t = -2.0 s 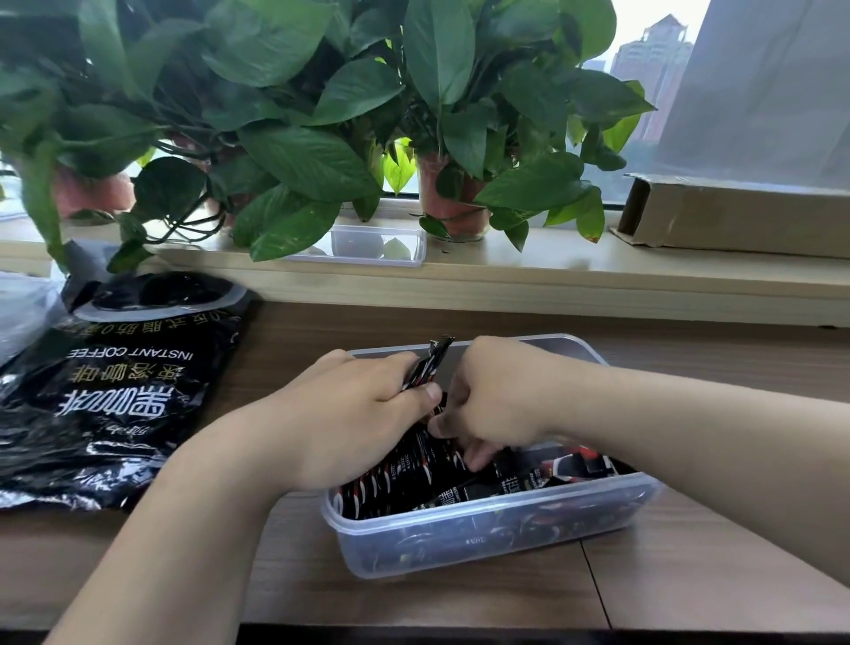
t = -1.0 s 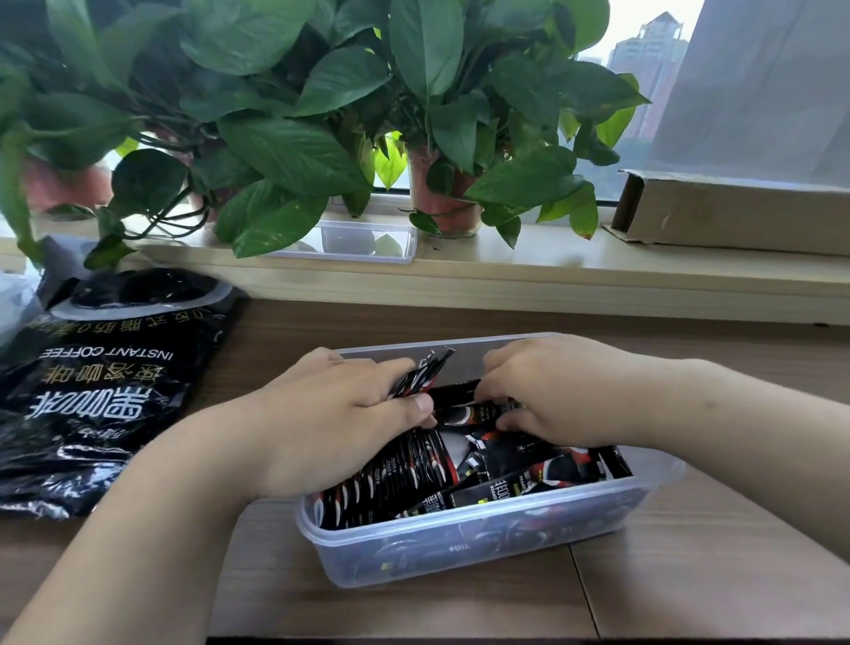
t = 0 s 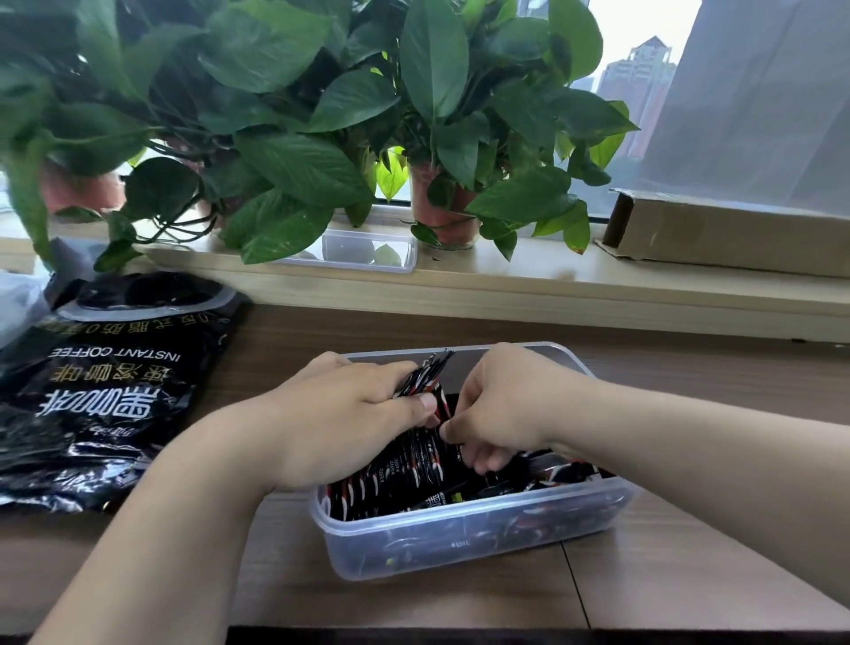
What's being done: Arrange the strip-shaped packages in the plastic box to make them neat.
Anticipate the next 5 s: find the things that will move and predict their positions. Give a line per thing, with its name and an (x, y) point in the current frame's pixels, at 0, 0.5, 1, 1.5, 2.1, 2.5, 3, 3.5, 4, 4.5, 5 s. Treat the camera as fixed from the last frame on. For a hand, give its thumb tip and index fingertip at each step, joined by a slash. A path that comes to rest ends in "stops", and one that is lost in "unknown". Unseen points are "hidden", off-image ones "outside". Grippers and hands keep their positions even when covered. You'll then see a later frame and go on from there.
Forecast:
small stack of black coffee sachets: (422, 376) (423, 377) (425, 377) (458, 388) (451, 384) (437, 355) (445, 368) (463, 393) (479, 404) (477, 398) (473, 394)
loose handful of black and red coffee sachets: hidden hidden hidden hidden hidden hidden hidden (520, 445) (520, 445) (524, 441) (542, 441)
left hand: (440, 385)/(426, 415) (443, 388)/(414, 418) (443, 389)/(429, 410) (469, 401)/(450, 427) (470, 400)/(441, 422) (459, 368)/(453, 401) (465, 379)/(460, 401) (476, 411)/(463, 429) (492, 425)/(477, 437) (489, 417)/(463, 430) (490, 415)/(457, 431)
right hand: (439, 432)/(456, 447) (429, 429)/(443, 445) (490, 425)/(484, 405) (486, 406)/(466, 400) (444, 430)/(475, 432) (445, 429)/(475, 447) (448, 431)/(465, 446) (512, 410)/(493, 396) (507, 441)/(486, 424) (519, 449)/(488, 418) (540, 468)/(530, 447)

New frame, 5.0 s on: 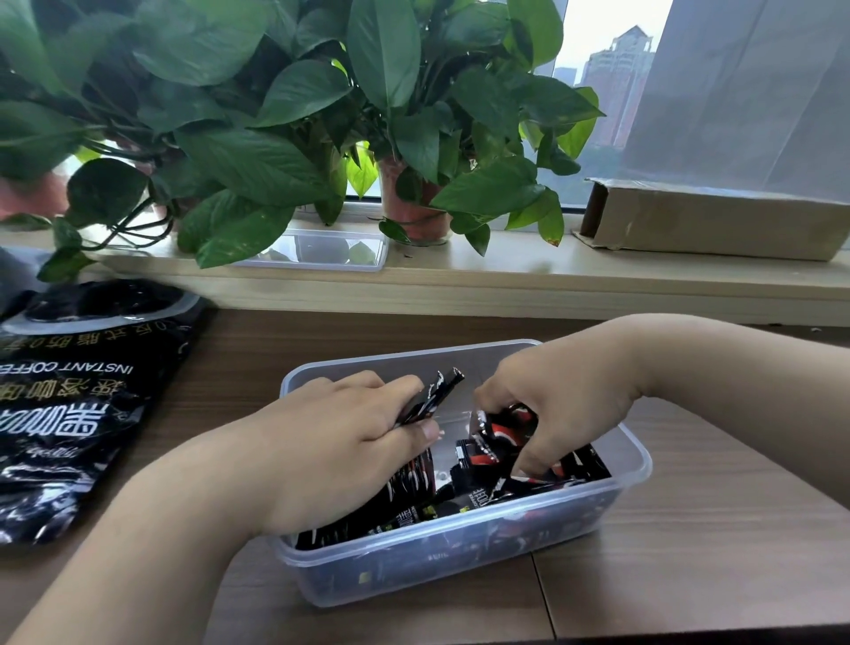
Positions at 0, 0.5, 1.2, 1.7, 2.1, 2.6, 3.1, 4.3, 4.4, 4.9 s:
small stack of black coffee sachets: (430, 398) (430, 397) (419, 390) (421, 392) (422, 389) (421, 389) (433, 417) (411, 363) (387, 326) (388, 332)
loose handful of black and red coffee sachets: (498, 446) (487, 427) (514, 339) (509, 285) (528, 342) (487, 425) (492, 456) (499, 444) (499, 444) hidden
left hand: (445, 420)/(416, 436) (442, 416)/(427, 431) (437, 405)/(416, 433) (436, 406)/(414, 434) (435, 407)/(417, 431) (445, 410)/(424, 432) (451, 435)/(432, 450) (441, 376)/(436, 396) (424, 335)/(422, 354) (435, 295)/(441, 343)
right hand: (506, 471)/(496, 448) (487, 430)/(486, 418) (489, 327)/(527, 327) (507, 264)/(538, 279) (516, 324)/(528, 336) (457, 436)/(524, 440) (443, 432)/(472, 410) (478, 362)/(469, 368) (478, 351)/(468, 343) (408, 402)/(403, 384)

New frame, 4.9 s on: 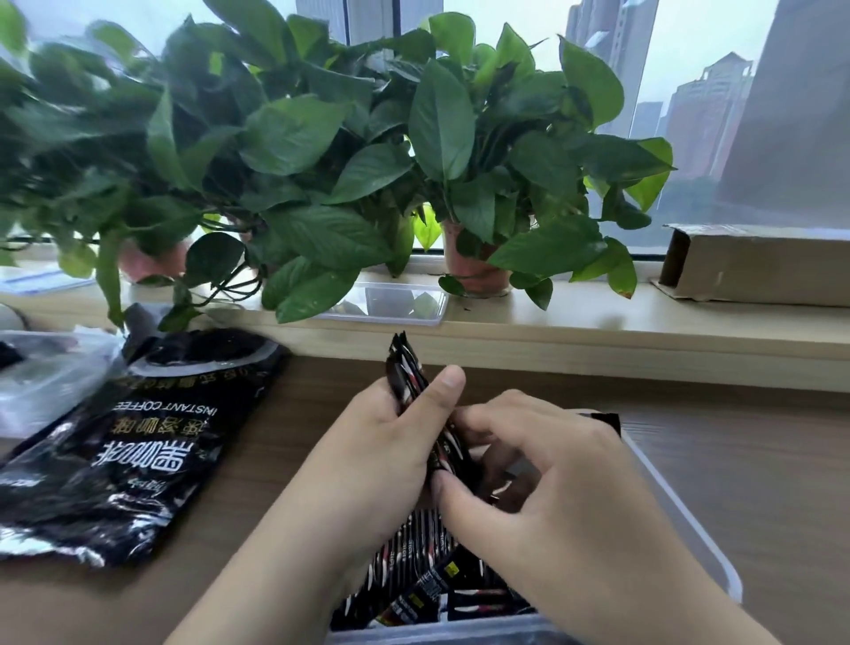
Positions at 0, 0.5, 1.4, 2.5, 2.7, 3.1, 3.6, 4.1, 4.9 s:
small stack of black coffee sachets: (425, 406) (456, 457) (507, 474) (477, 489) (486, 498) (484, 496) (484, 503) (484, 498) hidden
left hand: (474, 369)/(480, 417) (460, 367)/(464, 393) (434, 513)/(516, 529) (444, 496)/(499, 488) (442, 505)/(505, 495) (443, 506)/(507, 496) (476, 545)/(512, 506) (457, 535)/(524, 516) (448, 510)/(517, 539)
right hand: (440, 482)/(436, 460) (456, 491)/(444, 465) (509, 497)/(529, 469) (463, 526)/(492, 520) (474, 536)/(493, 488) (466, 530)/(498, 515) (475, 559)/(505, 548) (496, 521)/(492, 534) (513, 536)/(503, 476)

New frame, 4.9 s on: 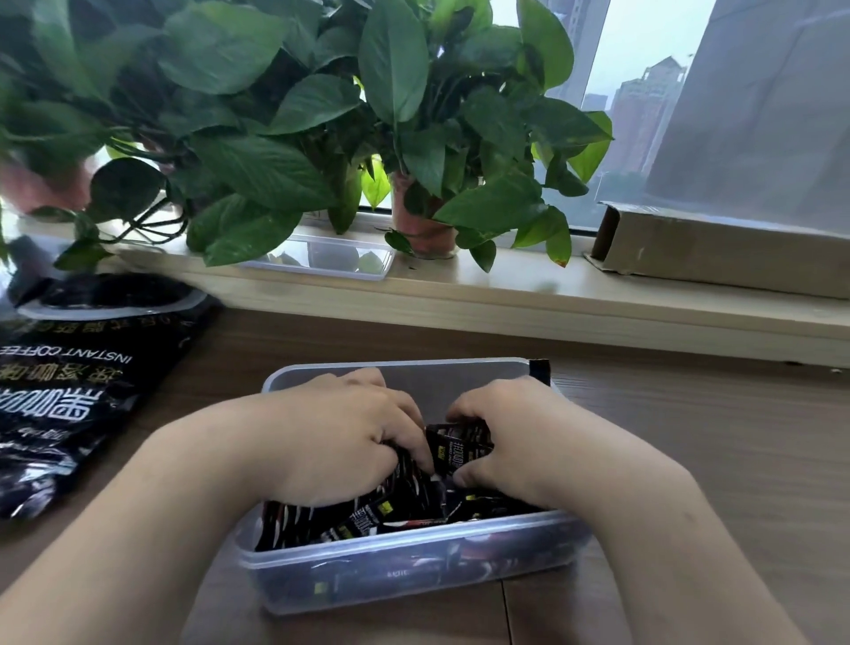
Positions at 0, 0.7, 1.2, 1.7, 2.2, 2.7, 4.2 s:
bundle of black coffee sachets: (461, 448) (466, 409) (463, 389) (459, 410) (435, 367) (428, 381) (399, 364)
left hand: (384, 446)/(449, 473) (390, 451)/(457, 475) (389, 461)/(459, 505) (408, 462)/(485, 475) (464, 377)/(457, 373) (423, 375)/(435, 306) (402, 328)/(406, 353)
right hand: (446, 472)/(439, 420) (464, 415)/(463, 415) (447, 402)/(443, 382) (464, 429)/(461, 420) (430, 408)/(441, 392) (413, 415)/(437, 423) (412, 379)/(390, 336)

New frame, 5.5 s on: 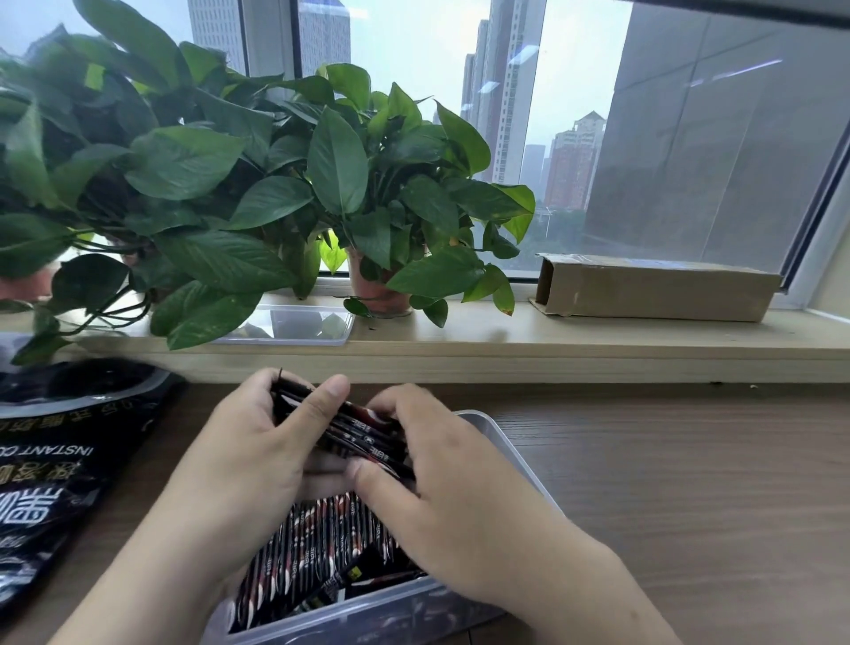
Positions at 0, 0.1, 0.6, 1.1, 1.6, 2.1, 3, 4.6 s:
bundle of black coffee sachets: (348, 428) (339, 427) (366, 426) (346, 433) (362, 444) (332, 438) (351, 440) (373, 524)
single black coffee sachet: hidden hidden hidden hidden (386, 486) (420, 426) (439, 450) (428, 502)
left hand: (347, 377)/(338, 400) (339, 370)/(336, 398) (376, 398)/(395, 417) (371, 414)/(359, 368) (388, 441)/(392, 368) (364, 415)/(343, 358) (380, 443)/(380, 370) (368, 536)/(429, 543)
right hand: (346, 456)/(358, 411) (342, 457)/(366, 434) (354, 441)/(410, 450) (366, 451)/(384, 473) (368, 479)/(381, 454) (416, 438)/(424, 435) (433, 455)/(445, 450) (430, 504)/(438, 511)

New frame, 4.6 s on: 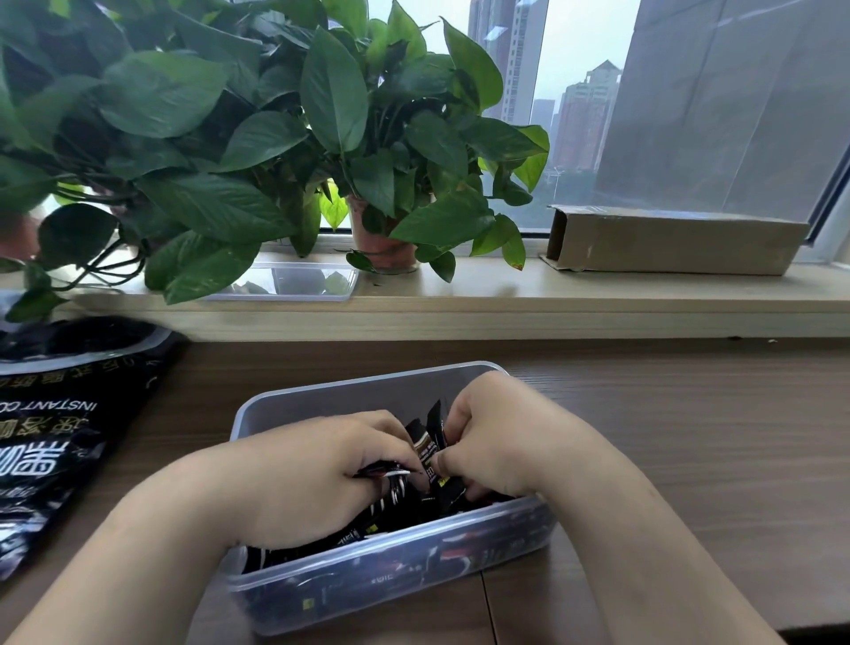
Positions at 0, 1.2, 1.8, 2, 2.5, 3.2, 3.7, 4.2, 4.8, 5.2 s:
bundle of black coffee sachets: (382, 472) (380, 448) (388, 468) (385, 467) (388, 467) (389, 468) (386, 467) (386, 464) (328, 363) (261, 332)
single black coffee sachet: (438, 452) (419, 470) hidden hidden hidden hidden hidden hidden hidden hidden
bunch of black and red coffee sachets: hidden hidden (441, 459) (441, 459) (441, 459) (471, 467) (469, 463) (461, 436) (455, 408) (441, 465)
left hand: (378, 485)/(440, 490) (373, 465)/(428, 459) (356, 492)/(437, 493) (356, 481)/(426, 494) (356, 489)/(436, 494) (361, 486)/(437, 493) (358, 482)/(435, 488) (357, 486)/(432, 488) (356, 386)/(357, 381) (263, 330)/(272, 360)
right hand: (441, 455)/(449, 461) (412, 467)/(421, 472) (416, 510)/(404, 454) (429, 489)/(421, 464) (415, 495)/(402, 442) (459, 450)/(441, 458) (477, 487)/(435, 501) (468, 445)/(450, 459) (436, 404)/(411, 383) (451, 435)/(461, 420)

